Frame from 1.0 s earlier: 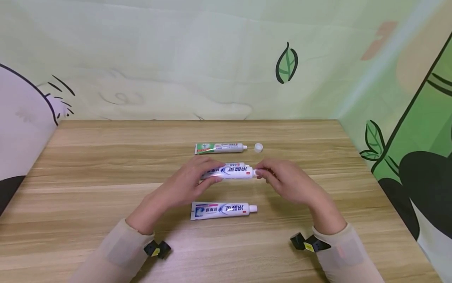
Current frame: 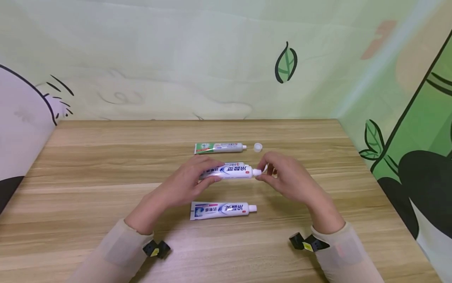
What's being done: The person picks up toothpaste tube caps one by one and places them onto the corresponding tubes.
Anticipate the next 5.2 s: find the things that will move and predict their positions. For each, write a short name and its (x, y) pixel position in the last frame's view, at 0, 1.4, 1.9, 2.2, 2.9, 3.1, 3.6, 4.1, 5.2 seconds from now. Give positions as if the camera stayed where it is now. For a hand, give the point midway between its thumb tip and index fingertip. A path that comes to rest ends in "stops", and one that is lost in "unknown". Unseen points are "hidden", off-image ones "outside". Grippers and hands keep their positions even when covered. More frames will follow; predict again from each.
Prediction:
white and blue toothpaste tube: (226, 171) (226, 172) (225, 171) (225, 171) (225, 171) (225, 171) (225, 173) (225, 175) (222, 186)
small white toothpaste cap: (257, 172) (257, 172) (256, 171) (256, 171) (257, 172) (257, 172) (256, 173) (256, 175) (249, 185)
left hand: (221, 170) (221, 170) (221, 169) (220, 169) (221, 169) (221, 169) (221, 170) (220, 173) (214, 183)
right hand: (253, 172) (252, 172) (250, 171) (249, 171) (249, 171) (250, 171) (249, 173) (249, 174) (244, 181)

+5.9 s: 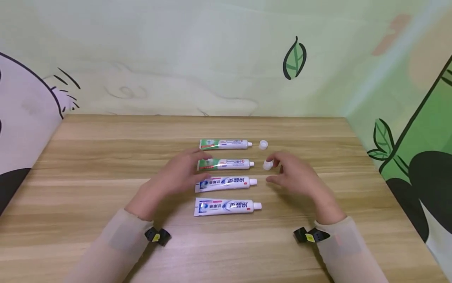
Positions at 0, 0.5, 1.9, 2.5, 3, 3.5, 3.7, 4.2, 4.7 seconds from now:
green and white toothpaste tube: (224, 164) (224, 164) (227, 158) (229, 155) (229, 154) (228, 153) stops
wide white toothpaste cap: (268, 165) (268, 165) (264, 163) (262, 159) (260, 157) (259, 156) (258, 154) stops
left hand: (211, 164) (214, 162) (219, 159) (221, 157) (220, 155) stops
right hand: (261, 167) (259, 164) (256, 165) (253, 162) (251, 159) (252, 157) (250, 156) stops

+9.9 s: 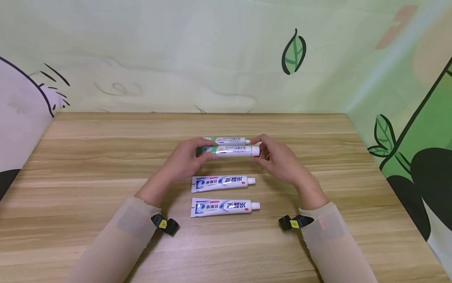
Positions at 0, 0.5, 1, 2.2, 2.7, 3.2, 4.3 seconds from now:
green and white toothpaste tube: (225, 151) (225, 150) (224, 150) (225, 150) (224, 149) (225, 151) (223, 161)
wide white toothpaste cap: (256, 151) (256, 149) (255, 149) (256, 150) (255, 148) (256, 150) (252, 160)
right hand: (246, 151) (248, 151) (247, 151) (249, 152) (246, 150) (251, 152) (245, 161)

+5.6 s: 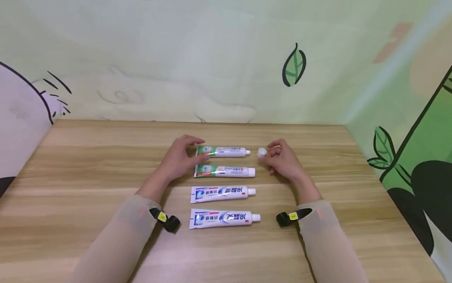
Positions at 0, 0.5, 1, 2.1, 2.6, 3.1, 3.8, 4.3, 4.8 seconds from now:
green and white toothpaste tube: (221, 152) (221, 151) (221, 152) (221, 139) stops
wide white toothpaste cap: (262, 152) (262, 151) (260, 151) (257, 144) stops
left hand: (206, 149) (213, 152) (213, 150) (211, 139) (213, 141) stops
right hand: (259, 152) (255, 152) (252, 153) (250, 145) (248, 144) stops

